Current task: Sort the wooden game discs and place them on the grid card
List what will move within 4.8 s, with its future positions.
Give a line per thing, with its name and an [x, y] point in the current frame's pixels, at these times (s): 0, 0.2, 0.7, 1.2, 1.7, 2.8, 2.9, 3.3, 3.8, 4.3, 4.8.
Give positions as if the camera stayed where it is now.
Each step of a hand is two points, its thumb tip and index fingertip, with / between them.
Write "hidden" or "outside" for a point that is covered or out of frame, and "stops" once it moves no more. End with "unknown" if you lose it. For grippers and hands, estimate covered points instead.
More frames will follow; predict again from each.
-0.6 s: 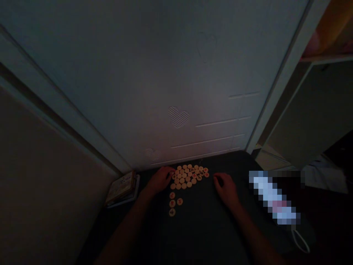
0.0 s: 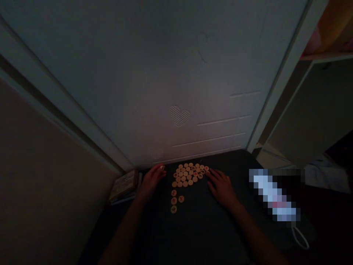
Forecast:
round wooden disc with dark character: [162, 168] [158, 173] [157, 178] [161, 180] [163, 181] [183, 216] [183, 215] [185, 216] [182, 210] stops
left hand: [161, 168]/[163, 165] [158, 174]/[158, 171] [158, 179]/[158, 175] [161, 180]/[162, 177] [162, 181]/[164, 177] [183, 217]/[186, 215] [182, 217]/[185, 213] [184, 221]/[186, 214] [179, 220]/[184, 210] [180, 217]/[185, 209] [166, 189]/[166, 185]
right hand: [210, 183]/[206, 173] [210, 182]/[207, 176] [209, 183]/[208, 181] [209, 183]/[208, 180] [209, 183]/[208, 180] [210, 183]/[208, 180] [209, 183]/[208, 180] [210, 182]/[208, 180] [210, 183]/[208, 180] [209, 182]/[208, 180] [211, 181]/[210, 176]

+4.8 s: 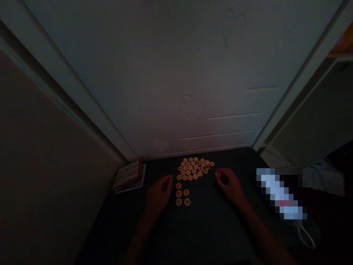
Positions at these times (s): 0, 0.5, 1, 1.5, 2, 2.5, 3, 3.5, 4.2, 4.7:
round wooden disc with red character: [218, 174] [216, 176] [215, 177] [206, 188] [196, 197] [195, 199] [195, 199] [194, 200] hidden hidden
right hand: [217, 177]/[216, 172] [216, 178]/[215, 173] [215, 179]/[213, 174] [206, 190]/[204, 185] [195, 201]/[193, 196] [194, 206]/[192, 193] [192, 213]/[186, 206] [195, 206]/[191, 200] [194, 210]/[187, 202] [194, 210]/[188, 202]

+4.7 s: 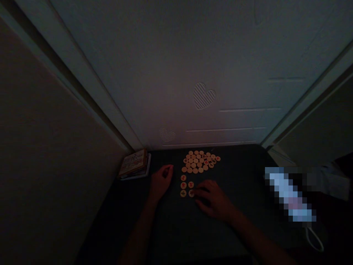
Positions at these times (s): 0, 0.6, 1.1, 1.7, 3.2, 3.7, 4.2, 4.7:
round wooden disc with red character: [184, 169] [184, 169] [184, 169] [184, 169] [195, 170] [211, 179] [216, 174] [215, 175]
left hand: [172, 168]/[172, 167] [172, 168]/[173, 167] [173, 169]/[173, 167] [186, 169]/[186, 167] [195, 169]/[197, 165] [205, 177]/[207, 175] [190, 174]/[190, 172] [183, 165]/[181, 165]
right hand: [198, 202]/[193, 194] [203, 198]/[195, 190] [209, 184]/[204, 179] [223, 173]/[219, 171] [217, 180]/[213, 174] [213, 183]/[209, 178] [217, 176]/[215, 172] [217, 176]/[214, 173]

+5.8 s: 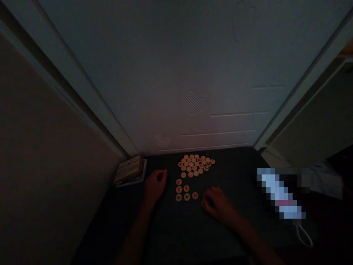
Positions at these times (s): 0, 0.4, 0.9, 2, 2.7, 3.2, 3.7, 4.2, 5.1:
round wooden disc with red character: [203, 202] [202, 205] [196, 206] stops
round wooden disc with red character: [183, 174] [183, 174] [183, 174] [185, 174] [205, 187] [197, 180] [195, 179] [202, 188] [195, 186]
left hand: [166, 171]/[166, 173] [166, 172]/[166, 174] [167, 172]/[167, 175] [188, 176]/[188, 170] [207, 188]/[208, 188] [200, 180]/[199, 176] [198, 181]/[197, 175] [204, 187]/[205, 184] [197, 186]/[196, 184]
right hand: [205, 203]/[205, 203] [205, 204]/[204, 204] [198, 204]/[199, 204] [207, 192]/[206, 193] [207, 192]/[206, 188] [213, 187]/[209, 185] [212, 186]/[209, 185] [208, 193]/[206, 189] [209, 190]/[207, 187]

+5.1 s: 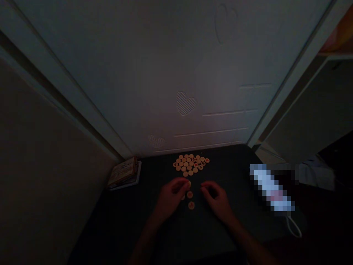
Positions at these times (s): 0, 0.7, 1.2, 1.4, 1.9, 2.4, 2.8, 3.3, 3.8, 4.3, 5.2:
round wooden disc with red character: [188, 185] [171, 206] stops
round wooden disc with red character: [185, 174] [185, 174] [185, 174] [185, 174] [185, 174] [185, 174] [185, 174] [185, 174] [186, 177] [196, 177] [201, 185]
left hand: [190, 185]/[189, 183] [174, 209]/[174, 205] [174, 213]/[174, 208] [174, 212]/[174, 207] [173, 211]/[173, 206] [173, 211]/[172, 206] [171, 204]/[169, 202] [186, 178]/[188, 173] [187, 179]/[188, 176] [197, 180]/[197, 175] [203, 185]/[203, 182]
right hand: [202, 189]/[201, 186] [202, 189]/[200, 188] [202, 189]/[200, 189] [202, 189]/[200, 189] [192, 213]/[191, 198] [192, 211]/[190, 198] [194, 200]/[194, 194] [206, 186]/[203, 184] [208, 186]/[204, 183] [208, 186]/[206, 179] [203, 192]/[202, 184]

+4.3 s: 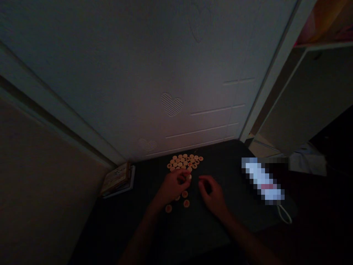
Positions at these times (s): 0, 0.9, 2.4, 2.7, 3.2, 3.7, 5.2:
round wooden disc with red character: [189, 177] [194, 184] [189, 191] [191, 190] [191, 193] [194, 201] [195, 201]
left hand: [190, 180]/[191, 175] [195, 184]/[197, 181] [190, 190]/[190, 192] [192, 190]/[192, 191] [163, 182]/[162, 181] [156, 186]/[157, 184] [155, 186]/[156, 185]
right hand: [201, 184]/[199, 178] [196, 190]/[194, 183] [194, 193]/[193, 191] [194, 193]/[193, 190] [193, 194]/[192, 192] [196, 201]/[194, 201] [199, 183]/[196, 181]

